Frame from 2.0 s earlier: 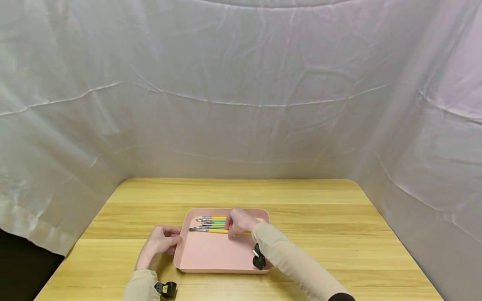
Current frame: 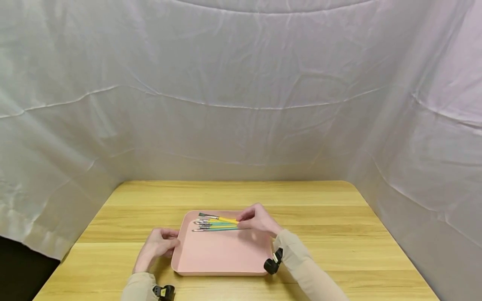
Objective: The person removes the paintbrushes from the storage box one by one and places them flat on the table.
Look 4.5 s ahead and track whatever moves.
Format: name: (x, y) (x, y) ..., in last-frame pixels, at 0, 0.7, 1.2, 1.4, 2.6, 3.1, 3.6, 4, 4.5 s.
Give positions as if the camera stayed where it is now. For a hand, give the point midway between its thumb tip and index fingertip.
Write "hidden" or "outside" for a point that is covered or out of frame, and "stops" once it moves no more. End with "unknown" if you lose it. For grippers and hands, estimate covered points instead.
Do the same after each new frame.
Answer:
wide yellow paintbrush with dark bristles: (234, 222) (256, 214) (268, 211) (273, 212) (283, 223) (282, 224) (281, 223) stops
right hand: (239, 223) (258, 215) (271, 213) (275, 213) (285, 224) (285, 225) (284, 226) (283, 227) (280, 229)

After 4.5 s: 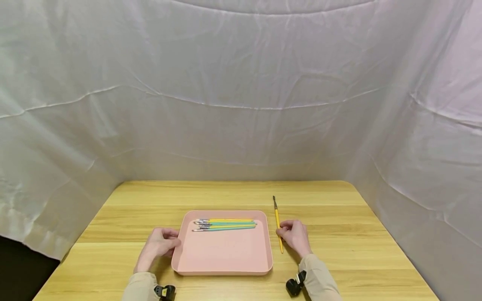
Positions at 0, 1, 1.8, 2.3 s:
right hand: (280, 228) (278, 222) (260, 216) (241, 217)

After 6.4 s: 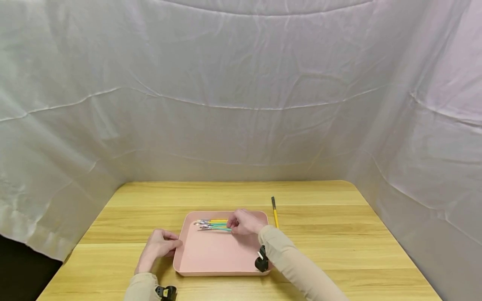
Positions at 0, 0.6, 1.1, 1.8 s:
teal paintbrush: (229, 230) (230, 227) (233, 225) (244, 222)
right hand: (232, 230) (236, 228) (237, 225) (247, 225)

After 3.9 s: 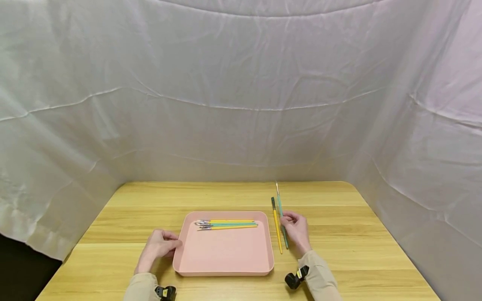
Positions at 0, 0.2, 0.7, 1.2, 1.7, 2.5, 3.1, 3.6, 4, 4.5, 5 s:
teal paintbrush: (282, 216) (283, 217) (283, 223) stops
right hand: (282, 217) (285, 219) (284, 223) (284, 224) (283, 224) (282, 224) (281, 224) (281, 224) (281, 224) (270, 218) (253, 213)

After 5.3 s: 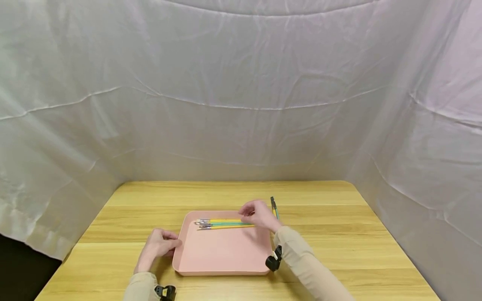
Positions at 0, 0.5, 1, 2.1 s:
right hand: (242, 217) (236, 223) (236, 226) (241, 227)

